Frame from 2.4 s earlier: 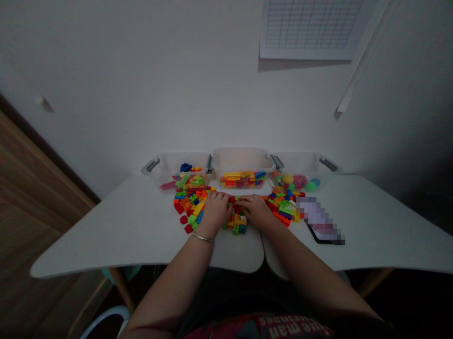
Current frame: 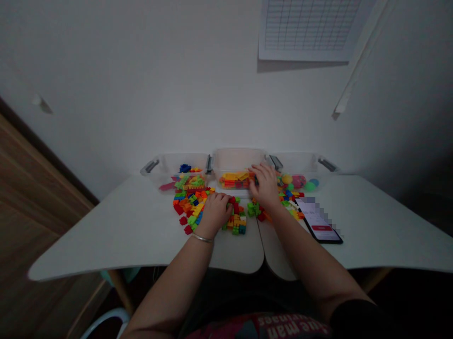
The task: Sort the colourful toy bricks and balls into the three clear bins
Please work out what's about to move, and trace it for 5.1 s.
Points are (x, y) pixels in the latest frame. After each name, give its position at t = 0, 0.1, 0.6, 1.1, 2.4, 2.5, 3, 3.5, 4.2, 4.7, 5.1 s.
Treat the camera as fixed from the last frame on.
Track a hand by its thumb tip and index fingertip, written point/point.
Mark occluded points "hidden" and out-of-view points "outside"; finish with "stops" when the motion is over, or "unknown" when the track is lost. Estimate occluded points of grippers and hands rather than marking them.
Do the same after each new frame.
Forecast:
right hand: (252, 182)/(248, 171) (250, 187)/(244, 181) (241, 203)/(233, 200) (244, 202)/(240, 202) (258, 171)/(255, 168) (255, 174)/(253, 170) (250, 187)/(246, 177) (239, 210)/(238, 206) (245, 208)/(240, 204) (246, 203)/(239, 200) (263, 179)/(256, 176)

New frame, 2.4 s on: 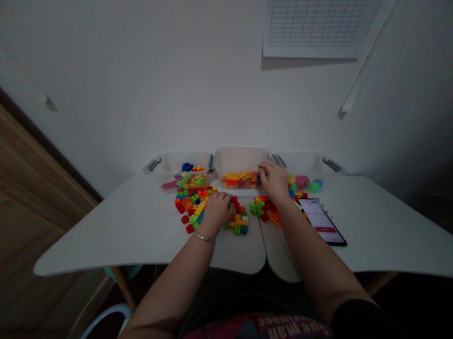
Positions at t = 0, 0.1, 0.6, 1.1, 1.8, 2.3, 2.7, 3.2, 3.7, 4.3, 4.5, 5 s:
right hand: (261, 171)/(258, 167) (258, 174)/(256, 169) (253, 187)/(249, 177) (241, 209)/(240, 205) (247, 207)/(242, 203) (248, 202)/(241, 199) (266, 178)/(259, 175) (260, 170)/(253, 166) (254, 176)/(252, 169) (241, 204)/(241, 202) stops

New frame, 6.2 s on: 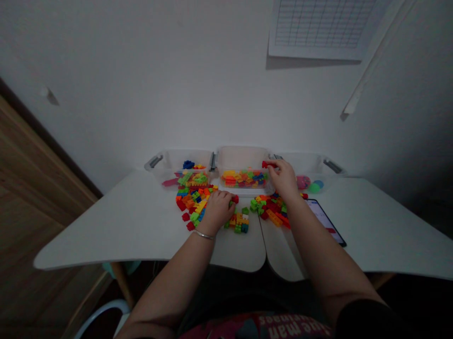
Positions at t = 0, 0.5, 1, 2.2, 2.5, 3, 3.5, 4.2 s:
red square brick: (235, 199) (235, 199) (235, 199) (244, 201) (243, 199) (257, 182) (263, 168) hidden
right hand: (269, 166)/(265, 164) (258, 166)/(262, 173) (257, 169)/(252, 167) (243, 201)/(242, 199) (242, 200)/(240, 196) (255, 184)/(258, 178) (264, 166)/(260, 165) (260, 171)/(257, 163)

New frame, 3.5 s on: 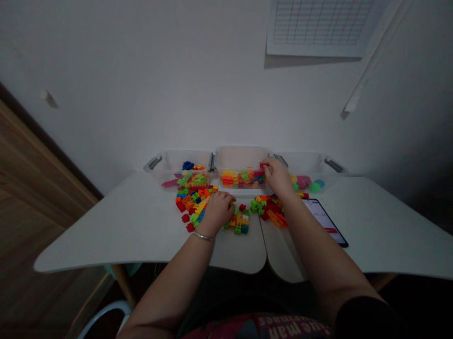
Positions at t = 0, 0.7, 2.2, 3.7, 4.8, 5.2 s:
tiny red brick: (242, 207) (242, 207) (249, 191) hidden hidden hidden
lime green brick: (246, 212) (246, 212) (246, 212) (246, 212) (247, 207) (255, 188)
right hand: (264, 166)/(260, 165) (260, 171)/(257, 163) (250, 191)/(244, 188) (250, 188)/(246, 183) (246, 211)/(244, 206) (253, 190)/(251, 183)

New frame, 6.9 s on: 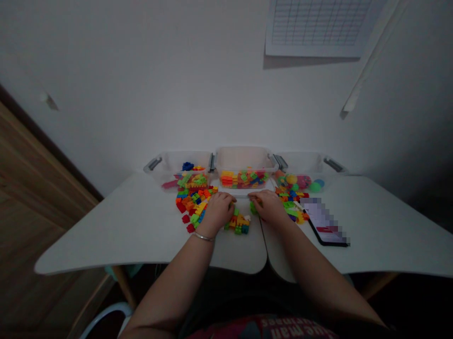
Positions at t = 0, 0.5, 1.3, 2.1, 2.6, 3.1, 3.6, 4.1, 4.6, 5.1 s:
lime green brick: (253, 206) (254, 204) (255, 190) (256, 174) hidden hidden hidden hidden hidden hidden
long green brick: hidden hidden hidden hidden hidden (235, 212) (236, 210) (244, 203) (246, 201) (268, 161)
right hand: (253, 198)/(248, 195) (251, 209)/(249, 199) (254, 192)/(250, 188) (253, 176)/(251, 169) (256, 175)/(253, 169) (238, 209)/(234, 205) (238, 210)/(236, 205) (244, 206)/(246, 202) (246, 203)/(245, 198) (267, 163)/(265, 156)

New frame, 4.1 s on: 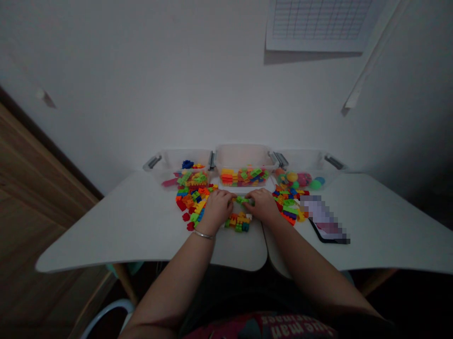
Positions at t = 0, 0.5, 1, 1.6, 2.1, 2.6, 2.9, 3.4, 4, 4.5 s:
long green brick: (244, 201) (246, 199) (268, 158) hidden hidden (257, 172) stops
tiny green brick: (238, 200) (239, 200) (238, 199) (238, 199) (238, 199) (241, 200) (242, 199) (243, 199) (263, 161) hidden
right hand: (244, 204)/(246, 200) (246, 201)/(245, 196) (268, 160)/(266, 154) (265, 165)/(263, 166) (246, 188)/(243, 182) (240, 204)/(238, 200) (244, 202)/(240, 199) (242, 202)/(241, 198) (264, 165)/(260, 162) (259, 166)/(258, 170)

